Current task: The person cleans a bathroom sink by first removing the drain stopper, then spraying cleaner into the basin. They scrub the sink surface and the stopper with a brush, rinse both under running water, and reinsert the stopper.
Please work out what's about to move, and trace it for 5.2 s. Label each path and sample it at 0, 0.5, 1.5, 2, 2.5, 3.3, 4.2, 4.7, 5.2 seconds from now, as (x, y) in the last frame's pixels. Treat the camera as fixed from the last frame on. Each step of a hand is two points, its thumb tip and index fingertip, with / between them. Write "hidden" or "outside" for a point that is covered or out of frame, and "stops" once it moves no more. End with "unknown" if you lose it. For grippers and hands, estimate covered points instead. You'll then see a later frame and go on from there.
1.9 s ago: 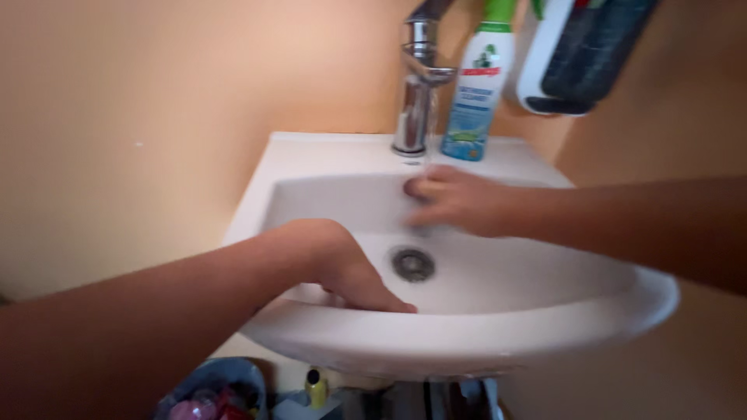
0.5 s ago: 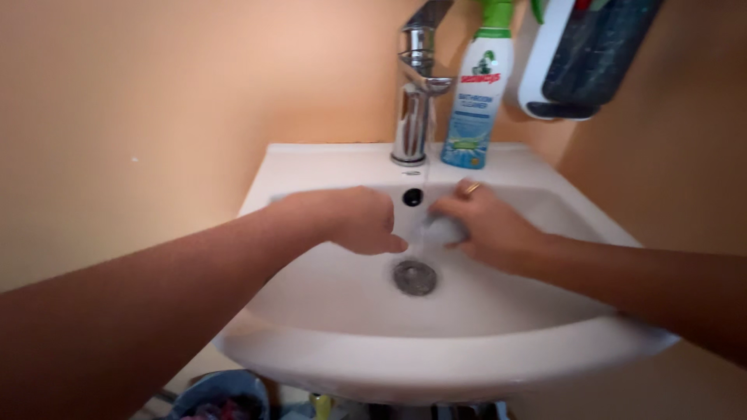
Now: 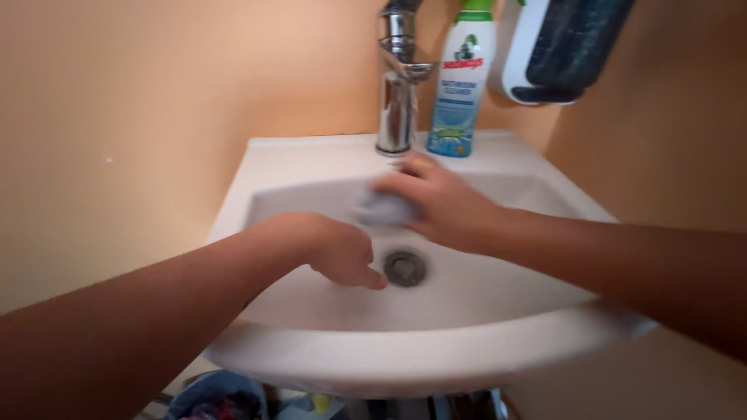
gray scrub brush: (388, 210) (379, 224) (454, 290) (454, 290) (454, 290) (455, 282) stops
bathroom cleaner spray bottle with green trigger: (462, 72) (462, 72) (462, 72) (462, 72) (462, 72) (462, 72) (474, 76) (485, 93) (557, 195)
small black ring-shaped stopper: (408, 194) (408, 194) (408, 194) (408, 194) (407, 200) (416, 179) hidden hidden hidden
left hand: (380, 287)/(349, 278) (358, 277)/(333, 274) (396, 160)/(391, 161) (380, 210)/(363, 244) (373, 225)/(359, 256) (432, 189)/(413, 176) (358, 271)/(391, 208) (353, 262)/(351, 260) (353, 255)/(353, 272)
right hand: (402, 223)/(376, 190) (386, 243)/(366, 211) (426, 231)/(424, 229) (399, 195)/(382, 209) (416, 195)/(410, 205) (463, 305)/(470, 263) (455, 23)/outside (477, 11)/(482, 30) (486, 175)/(444, 135)

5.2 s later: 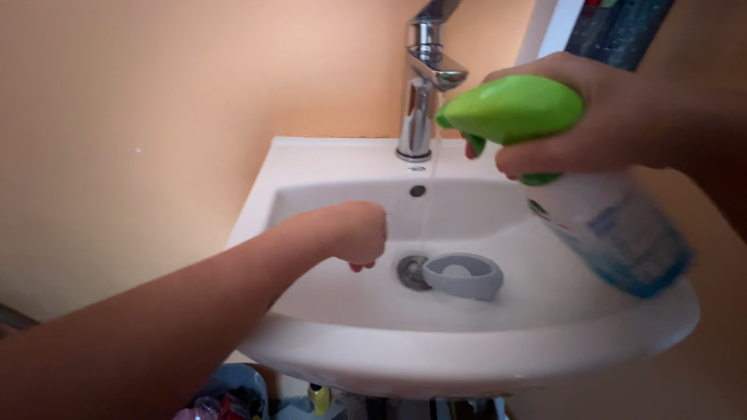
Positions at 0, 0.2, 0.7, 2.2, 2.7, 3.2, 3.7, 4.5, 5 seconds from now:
bathroom cleaner spray bottle with green trigger: (578, 192) (633, 187) (670, 163) (569, 216) (573, 215) (570, 219) (600, 218) (549, 77) (477, 80)
chrome faucet lever: (434, 12) (434, 12) (446, 4) (434, 34) stops
left hand: (368, 249)/(367, 267) (384, 227)/(399, 233) (430, 30)/(439, 11) (382, 227)/(392, 225) (383, 230)/(394, 228) (383, 234)/(393, 232) (388, 234)/(397, 232) (384, 239)/(384, 237) (373, 238)/(373, 235)
right hand: (505, 174)/(465, 135) (541, 152)/(508, 115) (592, 111)/(576, 73) (514, 228)/(483, 188) (510, 221)/(487, 184) (516, 231)/(495, 200) (542, 227)/(509, 185) (547, 14)/(573, 15) (482, 18)/(499, 6)

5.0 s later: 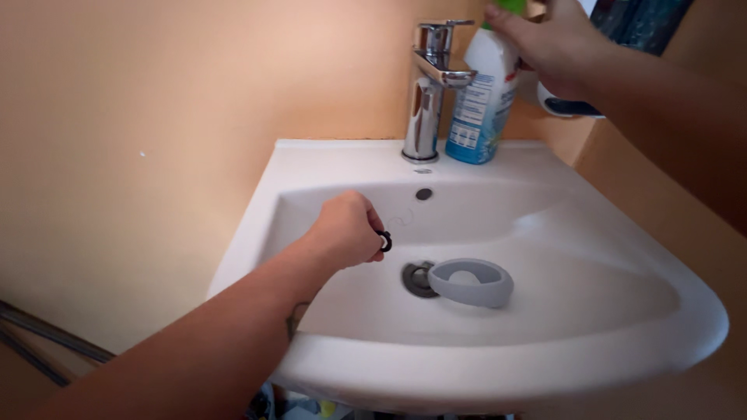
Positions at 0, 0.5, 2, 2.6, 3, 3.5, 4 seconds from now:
gray scrub brush: (470, 283) (466, 280) (459, 195) (451, 206) (440, 196) (435, 195) (420, 203)
small black ring-shaped stopper: (384, 241) (380, 246) (358, 278) (359, 283) (366, 286) (369, 290) (370, 292)
left hand: (378, 242)/(379, 239) (372, 245)/(374, 245) (356, 278)/(355, 278) (357, 281)/(357, 283) (360, 284)/(362, 286) (369, 287)/(362, 286) (366, 289)/(365, 286)
right hand: (493, 15)/(510, 2) (492, 311)/(473, 285) (440, 212)/(459, 211) (438, 225)/(464, 225) (427, 221)/(457, 240) (421, 220)/(444, 238) (408, 224)/(429, 238)

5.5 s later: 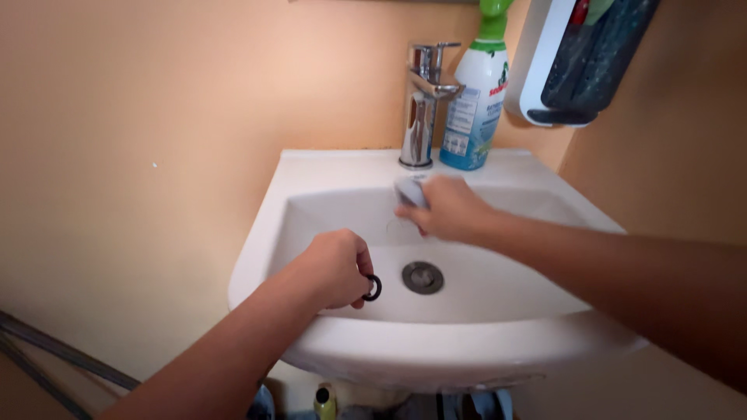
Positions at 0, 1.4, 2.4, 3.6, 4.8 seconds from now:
gray scrub brush: (412, 195) (426, 207) (435, 202) (456, 191) (378, 196)
small black ring-shaped stopper: (371, 287) (370, 294) (373, 292) (381, 299) (382, 298)
left hand: (364, 285)/(367, 282) (362, 293)/(364, 288) (365, 293)/(367, 285) (370, 298)/(373, 292) (376, 298)/(378, 292)
right hand: (403, 222)/(421, 227) (410, 224)/(433, 229) (419, 214)/(436, 217) (427, 207)/(442, 204) (364, 207)/(386, 215)

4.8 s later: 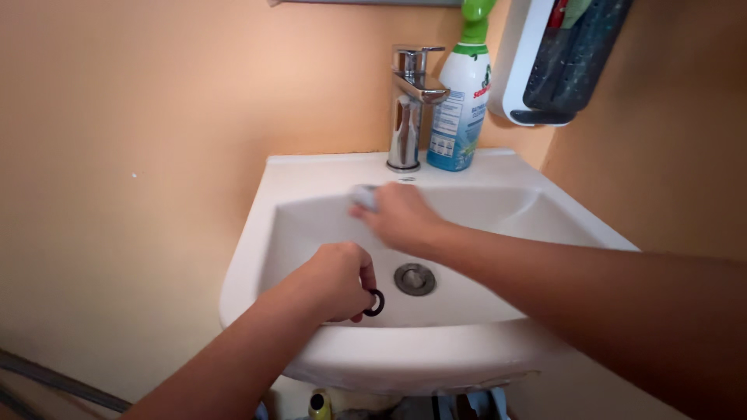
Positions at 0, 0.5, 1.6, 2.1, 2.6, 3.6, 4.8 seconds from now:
gray scrub brush: (366, 199) (403, 207) (422, 207) (410, 212) (363, 196) (430, 207) (419, 227)
left hand: (368, 303)/(369, 297) (361, 304)/(364, 298) (358, 299)/(361, 292) (352, 301)/(356, 295) (358, 297)/(359, 293) stops
right hand: (353, 212)/(375, 218) (385, 221)/(410, 224) (400, 216)/(429, 233) (392, 224)/(406, 231) (357, 196)/(376, 224) (398, 188)/(413, 223) (387, 222)/(410, 247)

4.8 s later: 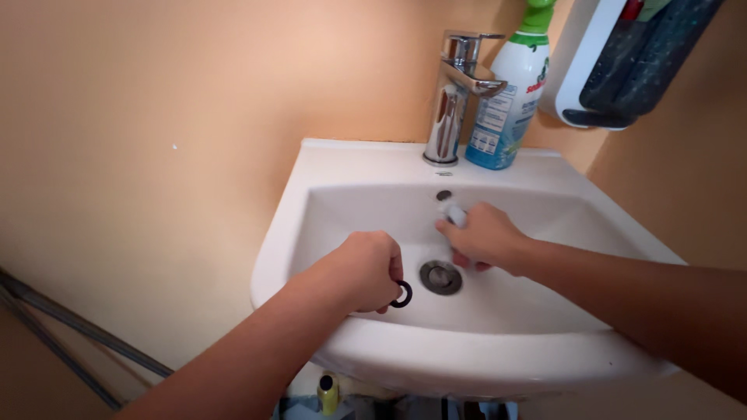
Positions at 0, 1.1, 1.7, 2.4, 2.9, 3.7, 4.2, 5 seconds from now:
gray scrub brush: (458, 228) (446, 224) (471, 213) (451, 210) (447, 215) (462, 204) (438, 211) (400, 223)
small black ring-shaped stopper: (400, 294) (399, 295) (401, 296) (400, 295) (399, 291) (395, 302) (393, 306) (385, 294)
left hand: (391, 293)/(392, 285) (389, 294)/(391, 290) (391, 298)/(393, 292) (391, 298)/(392, 294) (388, 296)/(390, 290) (388, 301)/(392, 295) (388, 303)/(390, 296) (369, 291)/(374, 282)
right hand: (424, 219)/(446, 247) (425, 209)/(437, 240) (449, 195)/(465, 227) (432, 189)/(448, 222) (420, 194)/(436, 229) (438, 193)/(459, 227) (419, 201)/(437, 233) (379, 203)/(399, 233)

